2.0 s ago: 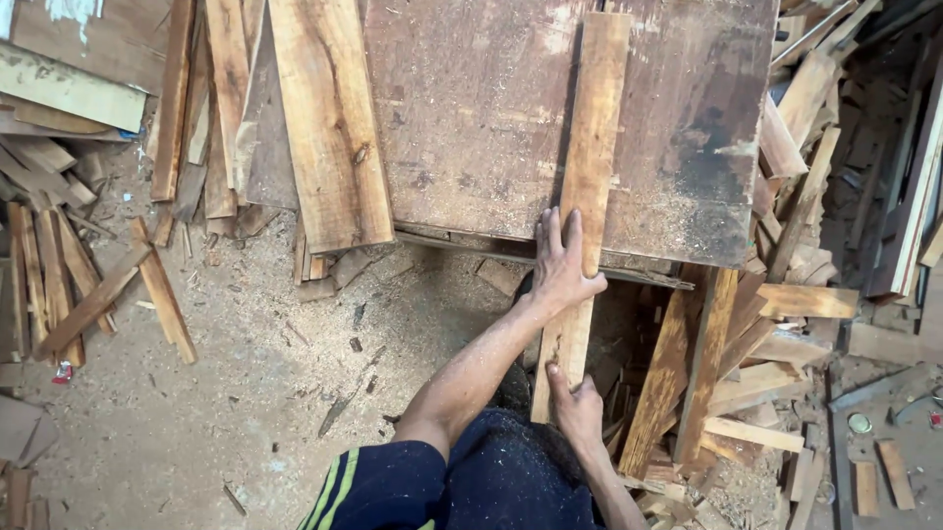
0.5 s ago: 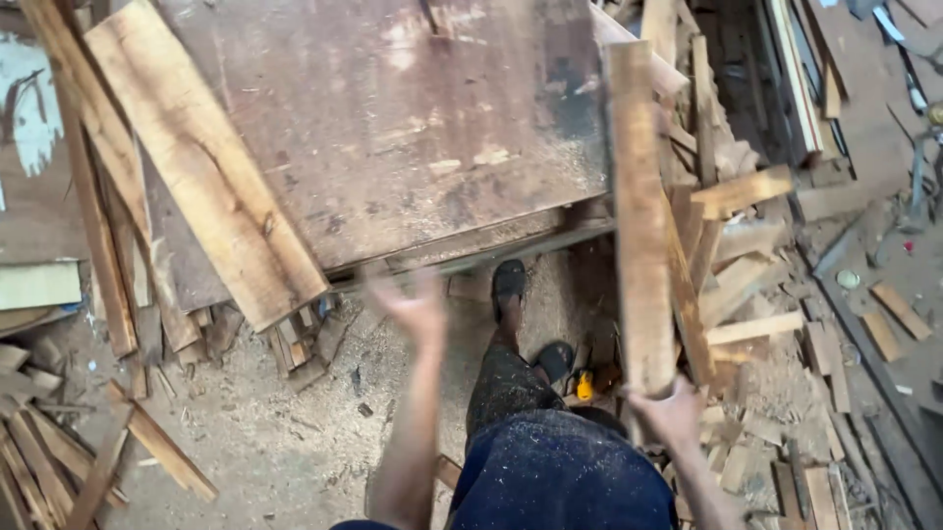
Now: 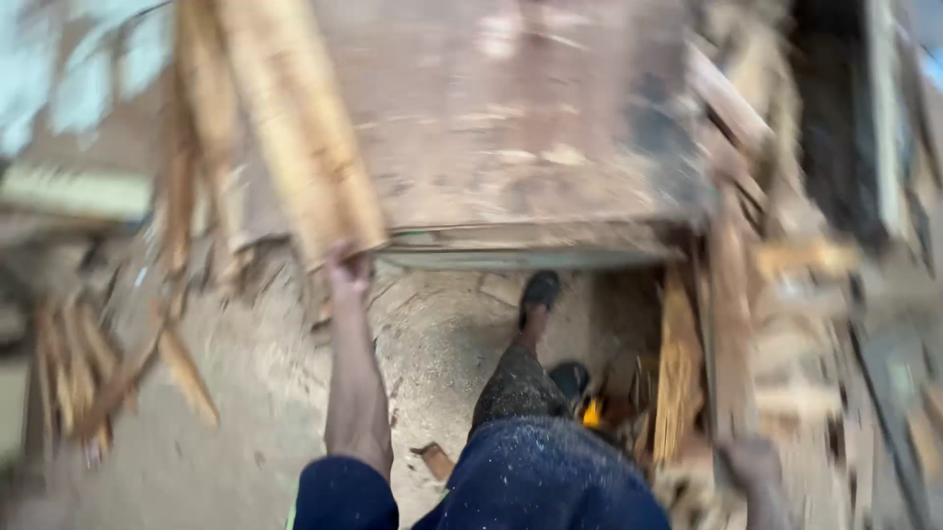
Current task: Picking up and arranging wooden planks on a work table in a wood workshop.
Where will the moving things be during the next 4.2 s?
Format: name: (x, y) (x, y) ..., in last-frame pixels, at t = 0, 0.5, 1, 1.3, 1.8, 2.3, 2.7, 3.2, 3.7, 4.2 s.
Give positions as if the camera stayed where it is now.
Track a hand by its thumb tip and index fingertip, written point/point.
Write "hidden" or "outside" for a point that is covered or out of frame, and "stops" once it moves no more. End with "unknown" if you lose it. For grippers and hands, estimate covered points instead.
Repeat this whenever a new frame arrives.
narrow wooden plank: (731, 331) (686, 294) (680, 305) stops
wide knotted wooden board: (298, 118) (321, 130) (437, 228) (498, 252) (554, 218) (543, 198) (542, 194) (525, 178) (518, 162) (519, 130)
left hand: (336, 243)/(337, 237) (390, 238)/(410, 236) (537, 401)/(526, 396) (505, 382)/(485, 368) (561, 421)/(520, 329) (550, 398)/(524, 331) (545, 396)/(519, 332) (533, 380)/(511, 316) (529, 359)/(508, 297) (527, 318)/(509, 254)
right hand: (706, 432)/(736, 446) (674, 337)/(685, 335) (525, 363)/(520, 314) (568, 368)/(557, 342) (612, 352)/(607, 348) (593, 321)/(602, 340) (590, 323)/(602, 341) (581, 308)/(593, 329) (576, 287)/(585, 309) (579, 245)/(584, 274)

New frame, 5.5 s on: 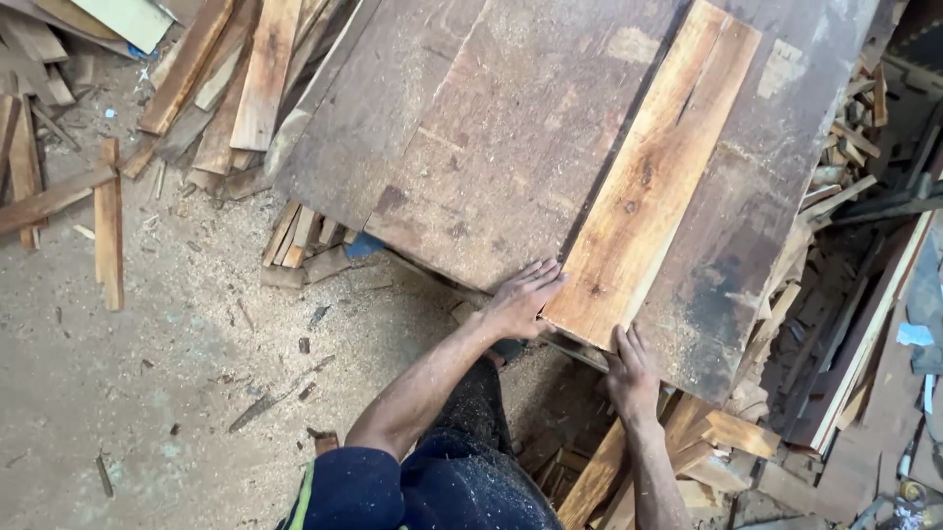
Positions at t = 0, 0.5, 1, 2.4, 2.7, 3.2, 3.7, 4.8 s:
wide knotted wooden board: (657, 174) (661, 152) (657, 144) (661, 105) (660, 97) (668, 91) (670, 69) hidden
left hand: (557, 329)/(563, 271) (560, 310)/(566, 257) (557, 297)/(564, 254) (583, 239)/(583, 190) (578, 230)/(580, 187) (591, 221)/(584, 173) (599, 195)/(591, 138) (576, 106)/(572, 83)
right hand: (612, 354)/(621, 326) (617, 333)/(624, 303) (618, 327)/(622, 298) (635, 263)/(654, 233) (635, 256)/(655, 225) (648, 244)/(668, 212) (649, 212)/(674, 181) (700, 163)/(710, 152)

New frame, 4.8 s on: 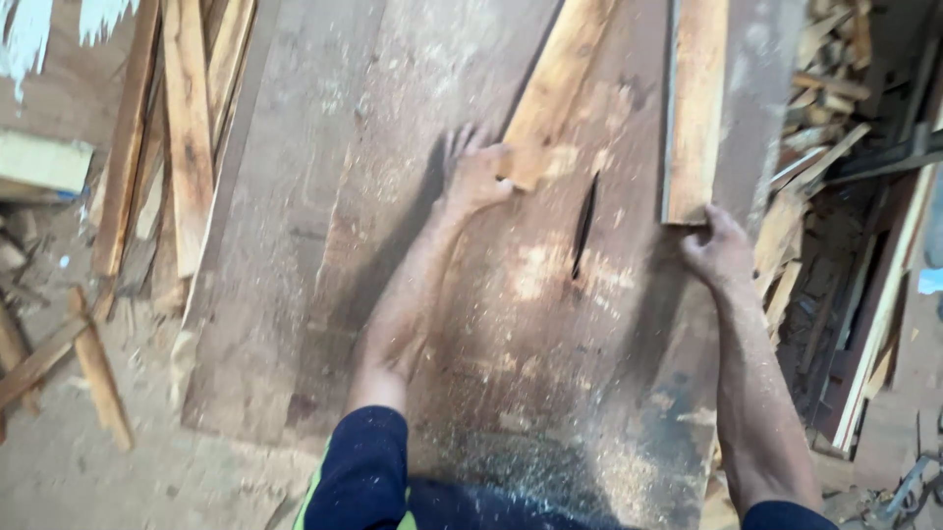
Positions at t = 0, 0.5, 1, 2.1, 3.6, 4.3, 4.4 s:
narrow pale wooden strip: (695, 96) (779, 165) (733, 405) (606, 386) (621, 262) (628, 219) (629, 212)
narrow knotted wooden strip: (563, 66) (499, 91) (394, 263) (405, 261) stops
left hand: (523, 184)/(513, 152) (461, 270)/(421, 241) (459, 448)/(410, 422) outside/(541, 498) (551, 408)/(563, 362) (505, 327)/(483, 296) (504, 331)/(485, 302)
right hand: (686, 229)/(699, 206) (774, 320)/(721, 270) outside/(646, 471) (560, 505)/(578, 478) (581, 425)/(587, 366) (590, 372)/(599, 307) (592, 363)/(601, 298)

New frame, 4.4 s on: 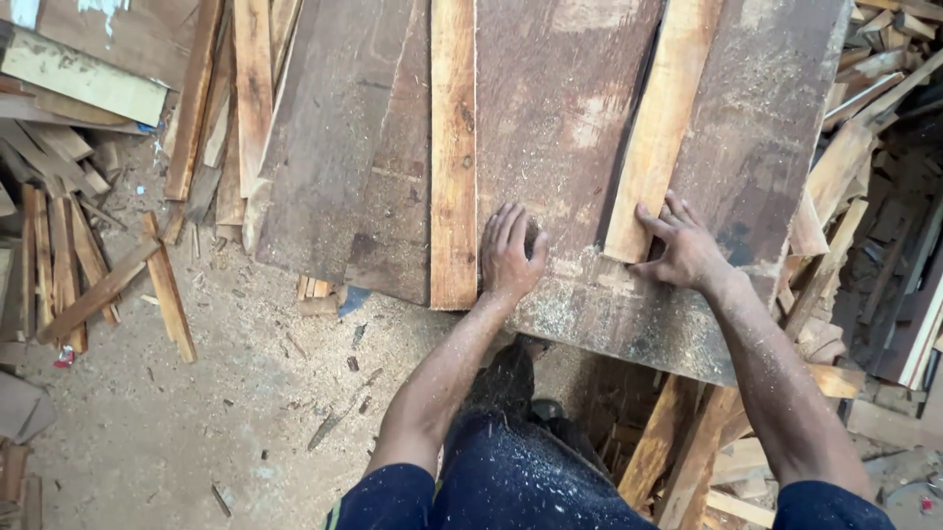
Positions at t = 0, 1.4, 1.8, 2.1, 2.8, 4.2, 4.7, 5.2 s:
narrow pale wooden strip: (665, 110) outside (728, 96) (664, 284) (601, 280) (720, 499) (605, 366) (603, 290)
left hand: (542, 234)/(524, 208) (538, 250)/(521, 223) (543, 259)/(530, 233) (632, 354)/(605, 301) (608, 360)/(577, 286) (673, 413)/(673, 391) (618, 391)/(594, 380) (615, 357)/(577, 280)
right hand: (630, 272)/(639, 205) (688, 143)/(713, 84) (653, 272)/(741, 235) (611, 404)/(612, 419) (565, 426)/(570, 434) unknown

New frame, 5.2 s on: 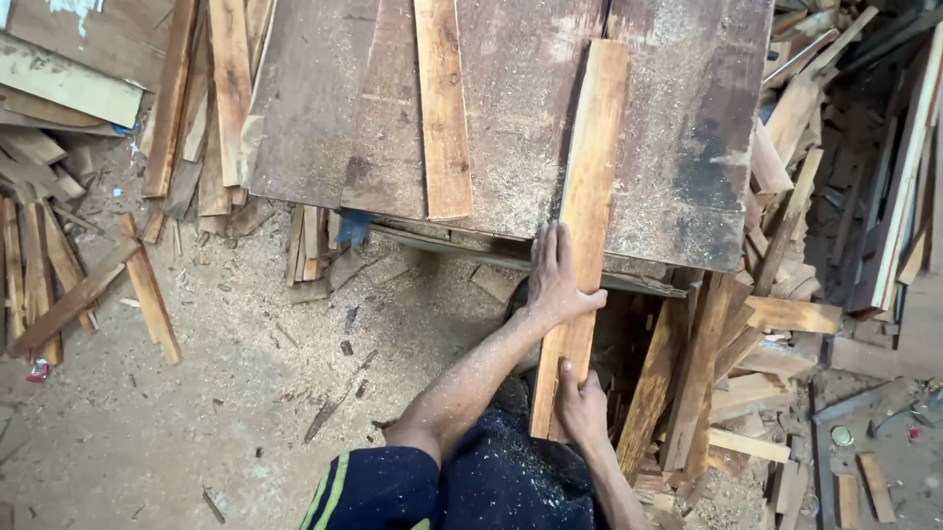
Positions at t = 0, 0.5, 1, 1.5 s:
narrow pale wooden strip: (584, 236) (583, 191) (587, 193) (579, 252)
left hand: (602, 294)/(559, 222) (600, 256)/(559, 187) (605, 239)/(562, 169) (587, 244)/(551, 187)
right hand: (568, 362)/(573, 378) (565, 326)/(572, 339) (566, 309)/(572, 321) (557, 368)/(570, 365)

